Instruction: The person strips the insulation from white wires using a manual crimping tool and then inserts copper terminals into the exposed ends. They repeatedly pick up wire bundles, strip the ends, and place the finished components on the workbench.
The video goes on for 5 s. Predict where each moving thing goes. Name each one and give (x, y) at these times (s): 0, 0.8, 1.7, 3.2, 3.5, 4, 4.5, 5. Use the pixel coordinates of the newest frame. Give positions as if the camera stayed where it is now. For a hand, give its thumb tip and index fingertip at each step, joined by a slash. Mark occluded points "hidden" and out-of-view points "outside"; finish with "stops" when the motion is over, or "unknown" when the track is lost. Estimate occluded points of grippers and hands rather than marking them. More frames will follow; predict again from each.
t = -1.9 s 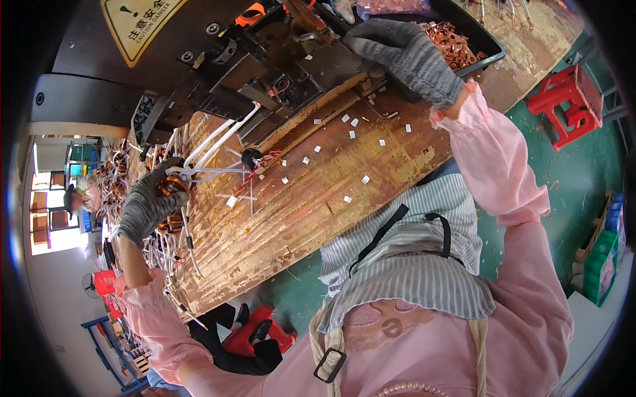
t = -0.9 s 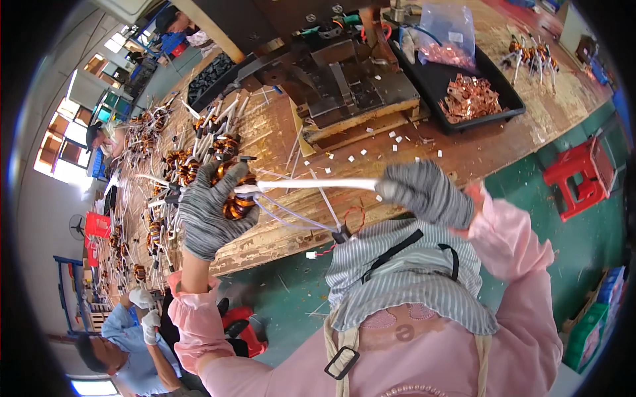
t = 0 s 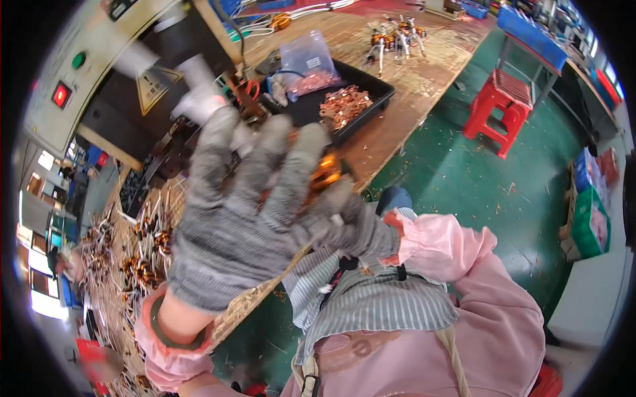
copper-wound toroid coil with white leads: (322, 171) (418, 27) hidden hidden hidden hidden hidden hidden
copper-wound toroid coil with white leads: (164, 241) (164, 241) (171, 236) (212, 302) (215, 298) (212, 262) (221, 265) (219, 268)
left hand: (305, 214)/(334, 186) (249, 262)/(240, 246) (176, 255)/(168, 256) (202, 309)/(189, 294) (206, 301)/(195, 285) (219, 281)/(218, 266) (276, 241)/(275, 231) (270, 239)/(265, 239)
right hand: (316, 234)/(310, 218) (423, 30)/(423, 28) (463, 142)/(458, 140) (262, 263)/(234, 248) (273, 253)/(242, 229) (272, 230)/(274, 223) (282, 228)/(281, 225) (326, 150)/(323, 146)

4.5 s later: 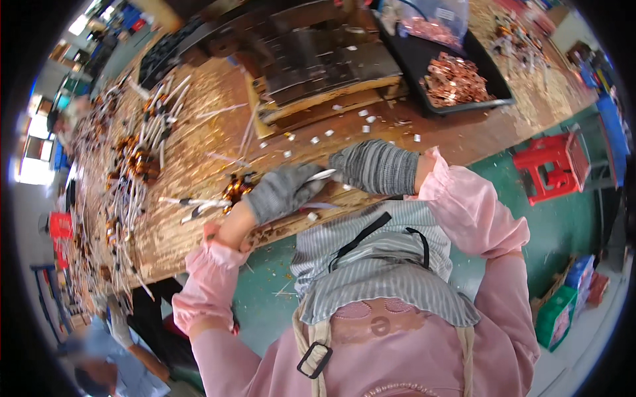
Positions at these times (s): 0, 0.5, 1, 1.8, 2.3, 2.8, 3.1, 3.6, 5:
copper-wound toroid coil with white leads: (238, 189) (238, 187) (236, 184) (235, 185) (235, 186) (236, 187) (237, 187) (228, 189) (189, 152)
copper ring terminal: hidden hidden hidden (378, 147) (350, 147) (352, 159) (349, 161) (343, 156) (343, 121)
left hand: (318, 184)/(320, 170) (309, 176)/(301, 173) (309, 169)/(307, 154) (318, 169)/(321, 158) (317, 169)/(318, 159) (316, 178)/(322, 161) (319, 176)/(321, 162) (289, 184)/(282, 168) (275, 146)/(263, 130)
right hand: (334, 175)/(333, 169) (423, 113)/(417, 105) (422, 81)/(422, 72) (382, 140)/(380, 138) (358, 153)/(349, 150) (360, 155)/(348, 151) (355, 158)/(348, 154) (348, 158)/(344, 152) (360, 120)/(347, 110)

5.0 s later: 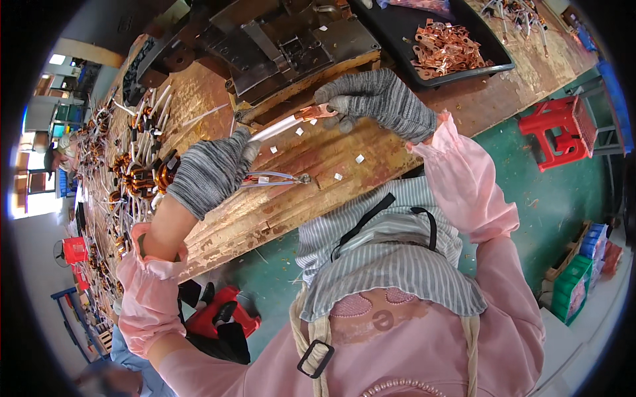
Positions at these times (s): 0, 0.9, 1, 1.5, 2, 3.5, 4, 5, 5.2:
copper-wound toroid coil with white leads: (167, 174) (128, 144) (130, 124) (137, 120) (137, 118) (408, 87) outside hidden hidden
copper-wound toroid coil with white leads: hidden hidden hidden hidden hidden hidden hidden (129, 187) (94, 242)
copper ring terminal: (318, 111) (281, 71) (286, 61) (282, 56) (282, 54) hidden hidden hidden hidden
left hand: (254, 148)/(241, 132) (222, 107)/(213, 94) (217, 101)/(208, 88) (217, 101)/(206, 91) (207, 102)/(203, 89) (524, 287)/(545, 277) (334, 203)/(342, 182) (139, 191)/(126, 188) (99, 241)/(93, 238)
right hand: (336, 107)/(322, 97) (305, 54)/(299, 49) (305, 49)/(299, 44) (294, 42)/(288, 40) (294, 41)/(291, 39) (407, 170)/(398, 157) (523, 35)/(520, 32) (545, 117)/(542, 107) (477, 105)/(471, 95)

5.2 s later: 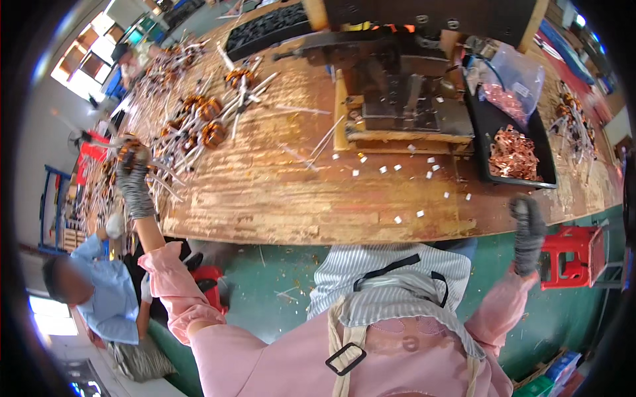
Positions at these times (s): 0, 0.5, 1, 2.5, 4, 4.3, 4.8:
copper-wound toroid coil with white leads: (130, 152) (191, 184) (318, 164) (314, 184) (311, 178) (313, 178) hidden
left hand: (136, 154)/(132, 148) (163, 221)/(169, 168) (301, 204)/(292, 184) (349, 207)/(356, 180) (348, 201)/(359, 183) (346, 204)/(357, 186) (345, 199)/(351, 185)
right hand: (519, 207)/(518, 198) (328, 251)/(317, 195) (370, 205)/(376, 187) (409, 202)/(416, 198) (450, 183)/(438, 190) (459, 194)/(458, 183) (411, 217)/(416, 214)

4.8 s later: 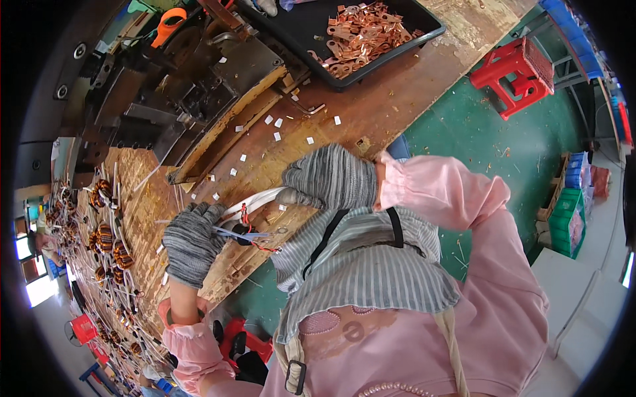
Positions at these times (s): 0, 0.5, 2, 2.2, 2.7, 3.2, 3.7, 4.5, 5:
copper-wound toroid coil with white leads: hidden hidden hidden hidden (196, 234) (141, 257) (121, 237) (112, 226) (116, 227)
copper ring terminal: hidden hidden (293, 159) (291, 161) (295, 157) (232, 150) (201, 117) (192, 103) (195, 100)
left hand: (226, 225)/(220, 208) (226, 217)/(220, 194) (221, 222)/(220, 194) (223, 223)/(219, 191) (208, 243)/(188, 215) (150, 254)/(129, 231) (139, 242)/(116, 219) (129, 236)/(109, 214) (129, 236)/(111, 217)
right hand: (289, 194)/(297, 181) (350, 42)/(353, 30) (303, 155)/(294, 150) (298, 160)/(292, 150) (302, 155)/(295, 146) (249, 138)/(238, 134) (213, 99)/(206, 98) (192, 88)/(188, 87) (210, 58)/(211, 57)

